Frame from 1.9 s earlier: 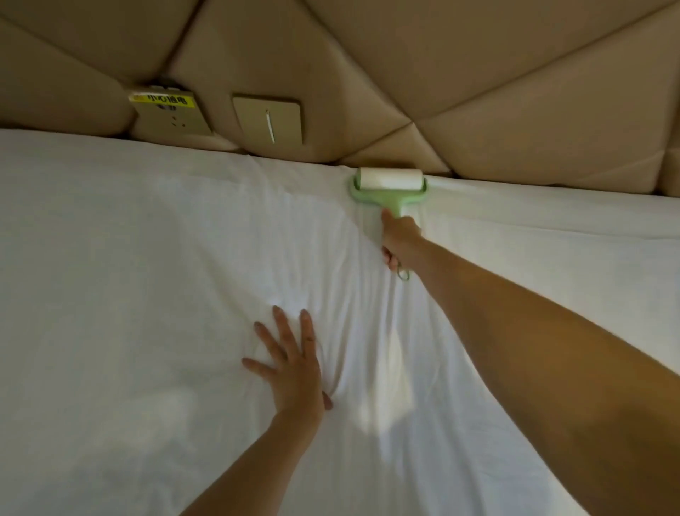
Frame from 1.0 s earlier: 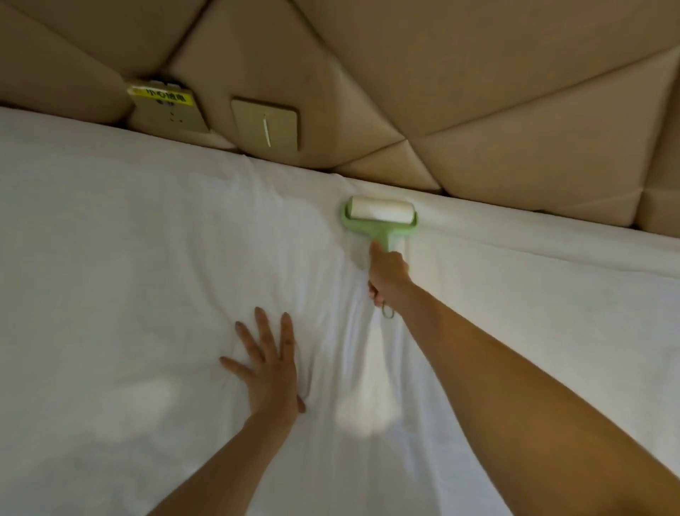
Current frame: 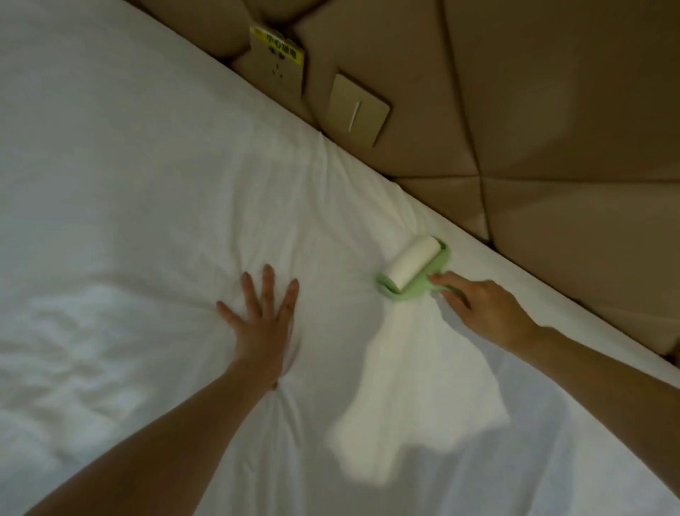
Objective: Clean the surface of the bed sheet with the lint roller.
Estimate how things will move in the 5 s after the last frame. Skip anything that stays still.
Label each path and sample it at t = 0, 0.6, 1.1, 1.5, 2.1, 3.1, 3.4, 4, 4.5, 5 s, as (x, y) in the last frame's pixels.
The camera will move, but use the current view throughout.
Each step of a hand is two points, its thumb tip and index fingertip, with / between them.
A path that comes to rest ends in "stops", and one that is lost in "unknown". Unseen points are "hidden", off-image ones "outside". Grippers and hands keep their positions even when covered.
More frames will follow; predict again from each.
green lint roller: (415, 270) (343, 205) (477, 294) (351, 210) (529, 322) (498, 313) (523, 323) (337, 197) (523, 325) (467, 276)
left hand: (281, 377)/(286, 279) (280, 361)/(290, 277) (274, 369)/(290, 273) (303, 354)/(282, 282) (393, 389)/(366, 358) (368, 394)/(355, 362) stops
right hand: (443, 297)/(429, 284) (365, 213)/(357, 208) (498, 291)/(484, 292) (375, 223)/(361, 215) (568, 335)/(542, 326) (530, 336)/(512, 321) (559, 339)/(537, 332) (362, 202)/(354, 198) (561, 338)/(535, 326) (501, 288)/(485, 281)

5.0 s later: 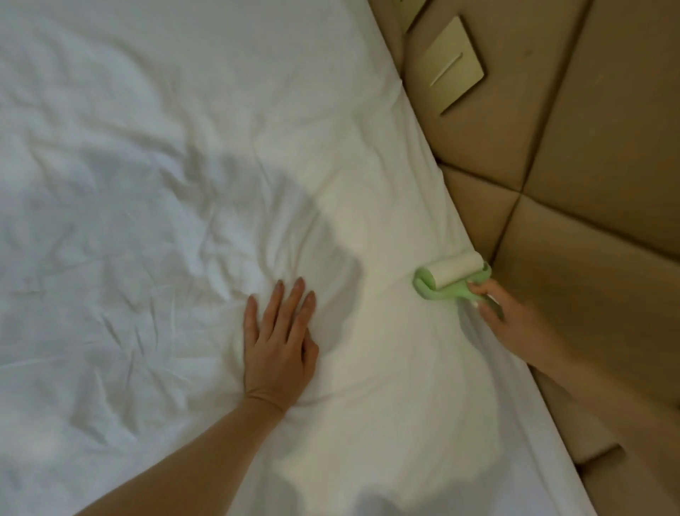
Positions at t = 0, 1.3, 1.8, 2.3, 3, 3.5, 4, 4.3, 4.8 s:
green lint roller: (454, 279) (492, 309) (403, 365) (256, 152) (391, 405) (238, 151) (324, 348) (375, 470) (282, 279)
left hand: (301, 329)/(306, 294) (309, 329)/(309, 297) (178, 372)/(112, 280) (188, 366)/(112, 279) (192, 363)/(110, 275) (191, 363)/(117, 276) (191, 363)/(119, 275) (192, 364)/(118, 275) (185, 372)/(127, 279)
right hand: (479, 305)/(467, 292) (521, 334)/(502, 317) (430, 390)/(418, 381) (286, 172)/(276, 168) (413, 453)/(405, 416) (259, 174)/(256, 154) (335, 390)/(333, 371) outside/(377, 502) (297, 313)/(298, 292)

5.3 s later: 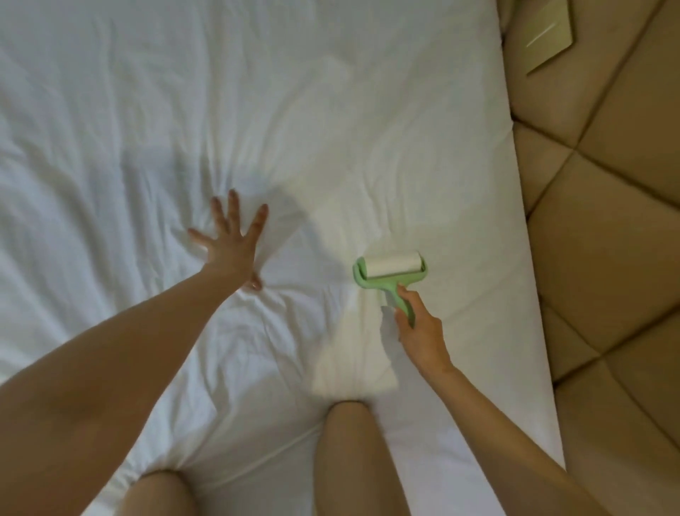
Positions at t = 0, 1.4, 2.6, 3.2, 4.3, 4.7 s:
green lint roller: (391, 275) (336, 231) (298, 145) (350, 315) (283, 259) (275, 233)
left hand: (267, 291)/(261, 202) (250, 283)/(227, 212) (175, 201)/(160, 169) (242, 238)/(230, 201) (176, 313)/(147, 282) (257, 304)/(254, 272)
right hand: (399, 309)/(397, 286) (347, 259)/(344, 241) (313, 172)/(315, 156) (358, 353)/(359, 326) (290, 292)/(293, 267) unknown

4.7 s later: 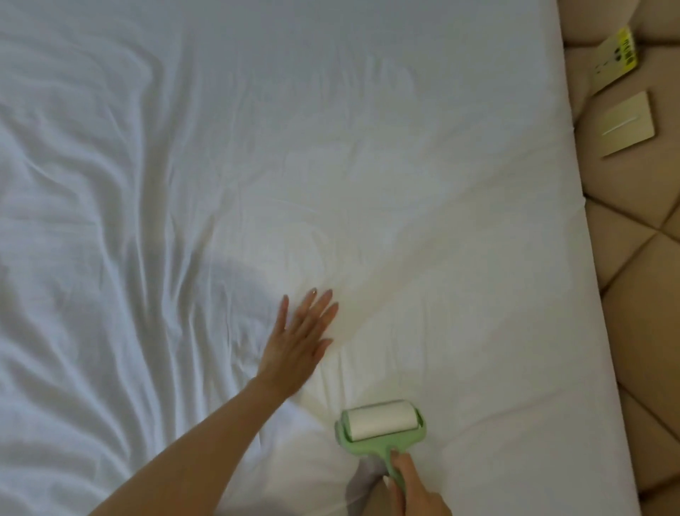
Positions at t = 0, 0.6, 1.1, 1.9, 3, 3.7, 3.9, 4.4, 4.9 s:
green lint roller: (357, 265) (352, 226) (362, 336) (330, 145) (319, 138) (328, 276) (317, 201) (307, 192) (302, 271)
left hand: (324, 334)/(325, 301) (258, 312)/(239, 279) (314, 254)/(305, 239) (254, 256)/(226, 185) (256, 260)/(223, 184) (255, 260)/(224, 184) (254, 259)/(224, 185) (256, 258)/(226, 185) (253, 253)/(223, 183)

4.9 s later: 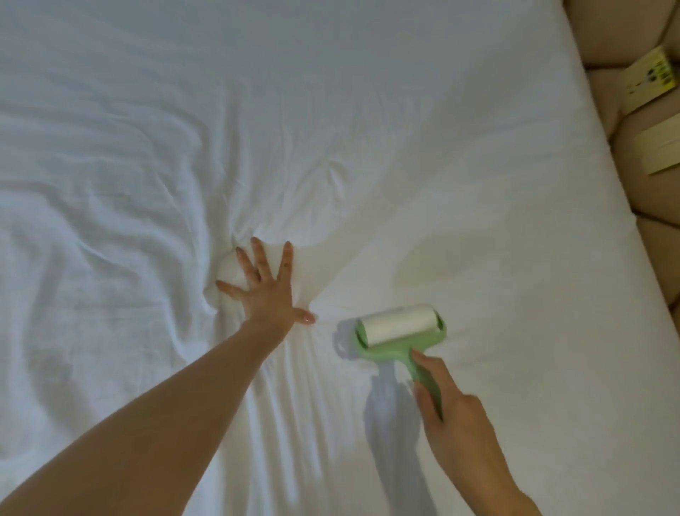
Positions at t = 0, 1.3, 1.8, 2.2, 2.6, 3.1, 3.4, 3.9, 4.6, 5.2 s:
green lint roller: (401, 336) (311, 187) (364, 390) (280, 243) (259, 202) (284, 305) (257, 181) (298, 324) (279, 310) (276, 289)
left hand: (319, 311)/(283, 241) (201, 268)/(183, 238) (185, 278)/(164, 247) (189, 281)/(178, 247) (184, 284)/(173, 249) (185, 285)/(175, 251) (184, 285)/(178, 250) (185, 284)/(176, 250) (185, 284)/(178, 250) (71, 347)/(41, 312)
right hand: (415, 382)/(406, 351) (325, 210)/(320, 197) (364, 435)/(375, 424) (298, 260)/(298, 258) (272, 224)/(276, 219) (284, 341)/(290, 331) (265, 207)/(271, 197) (305, 351)/(308, 342) (278, 355)/(280, 338) (291, 314)/(294, 302)

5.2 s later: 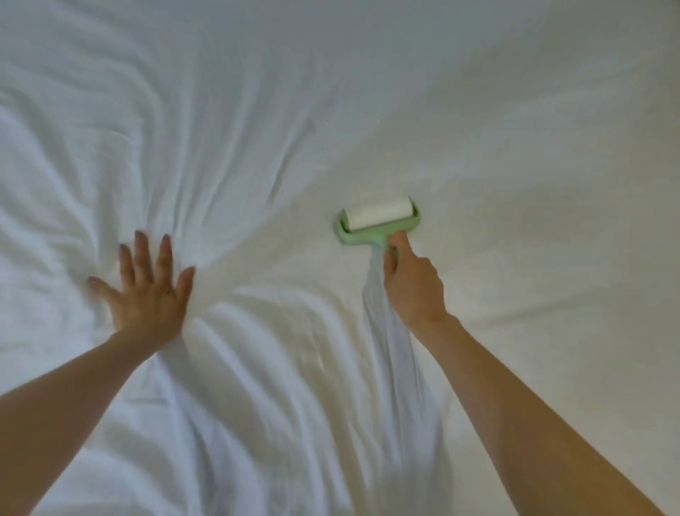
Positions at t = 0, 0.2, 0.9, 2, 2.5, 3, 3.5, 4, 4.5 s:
green lint roller: (378, 223) (411, 336) (356, 293) (402, 433) (408, 446) (400, 425) (389, 433) (328, 505) (280, 362)
left hand: (189, 272)/(164, 241) (203, 262)/(169, 235) (185, 359)/(158, 324) (190, 372)/(166, 357) (250, 461)/(209, 372) (229, 447)/(195, 373) (224, 440)/(195, 371) (225, 448)/(195, 367) (220, 420)/(197, 362)
right hand: (393, 247)/(393, 239) (419, 380)/(419, 364) (368, 328)/(368, 298) (415, 480)/(415, 436) (417, 503)/(420, 462) (414, 468)/(418, 427) (398, 483)/(407, 440) outside/(341, 509) (291, 396)/(295, 358)

